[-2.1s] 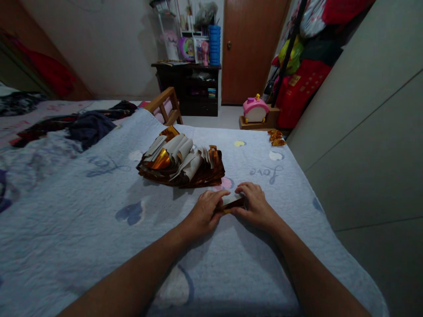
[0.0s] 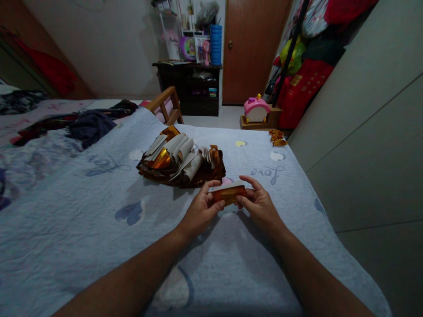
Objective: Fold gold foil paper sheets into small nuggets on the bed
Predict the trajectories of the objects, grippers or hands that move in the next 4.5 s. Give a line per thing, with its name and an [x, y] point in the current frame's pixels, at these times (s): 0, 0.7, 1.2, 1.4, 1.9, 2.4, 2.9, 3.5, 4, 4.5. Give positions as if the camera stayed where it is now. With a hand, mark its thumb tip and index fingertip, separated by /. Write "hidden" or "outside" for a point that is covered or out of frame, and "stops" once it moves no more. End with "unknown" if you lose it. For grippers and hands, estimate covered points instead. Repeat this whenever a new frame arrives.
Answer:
gold foil paper sheet: [230, 193] [227, 191] [228, 192] [229, 192] [232, 202] [231, 206] [229, 203] [229, 204] [233, 202] [222, 189]
left hand: [228, 201]/[221, 185] [223, 198]/[219, 187] [225, 198]/[225, 189] [225, 198]/[226, 193] [225, 201]/[225, 201] [228, 201]/[229, 195] [229, 201]/[230, 194] [226, 197]/[229, 194] [228, 199]/[229, 199] [228, 201]/[227, 196]
right hand: [236, 198]/[238, 177] [235, 200]/[233, 186] [237, 202]/[235, 189] [236, 203]/[233, 193] [236, 199]/[238, 201] [235, 203]/[230, 200] [235, 201]/[228, 196] [236, 200]/[229, 197] [236, 203]/[232, 195] [231, 222]/[226, 186]

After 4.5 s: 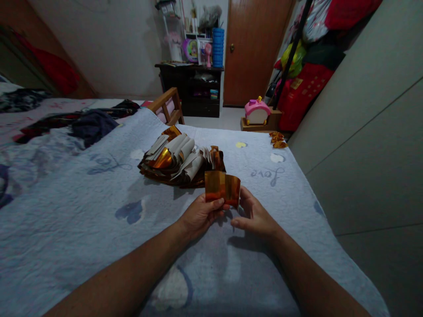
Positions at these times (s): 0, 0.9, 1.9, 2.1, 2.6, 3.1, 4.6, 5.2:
gold foil paper sheet: [222, 189] [232, 192] [230, 209] [231, 213] [235, 205] [233, 205] [229, 206] [228, 205]
left hand: [228, 202]/[227, 197] [221, 200]/[220, 188] [219, 213]/[226, 215] [221, 219]/[229, 217] [225, 217]/[232, 218] [226, 208]/[229, 211] [221, 208]/[226, 211] [218, 204]/[224, 208]
right hand: [231, 222]/[226, 186] [242, 195]/[238, 197] [243, 218]/[234, 216] [242, 219]/[233, 216] [251, 214]/[243, 209] [244, 203]/[241, 208] [239, 205]/[237, 207] [233, 207]/[236, 206]

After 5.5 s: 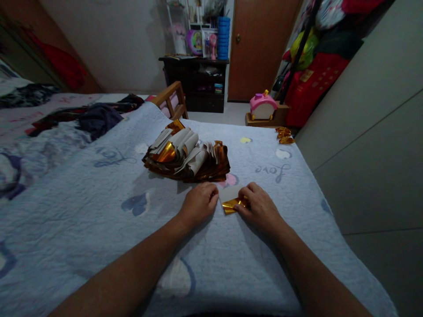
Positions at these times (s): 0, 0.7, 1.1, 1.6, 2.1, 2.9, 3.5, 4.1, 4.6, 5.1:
gold foil paper sheet: [231, 201] [235, 199] [235, 199] [232, 192] [232, 187] [232, 188] [232, 188] [231, 190] [234, 188] [236, 186]
left hand: [217, 195]/[217, 199] [227, 205]/[223, 203] [228, 207]/[228, 203] [230, 201]/[232, 192] [230, 197]/[233, 193] [232, 198]/[233, 192] [234, 199]/[233, 194] [232, 198]/[233, 193] [232, 196]/[232, 190] [235, 201]/[231, 197]
right hand: [237, 203]/[239, 201] [240, 202]/[241, 193] [240, 202]/[241, 187] [241, 194]/[239, 195] [243, 193]/[243, 196] [243, 192]/[236, 194] [243, 192]/[238, 195] [240, 195]/[237, 197] [242, 191]/[238, 193] [241, 189]/[239, 193]

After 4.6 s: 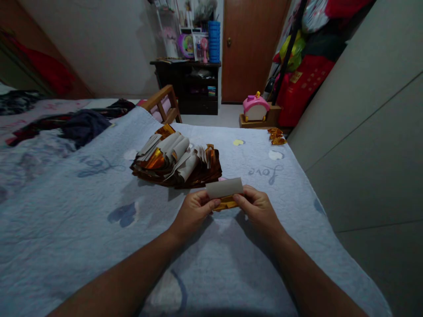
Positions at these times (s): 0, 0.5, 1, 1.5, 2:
left hand: [224, 202]/[224, 195] [227, 207]/[223, 202] [225, 208]/[218, 210] [216, 198]/[217, 203] [218, 197]/[215, 202]

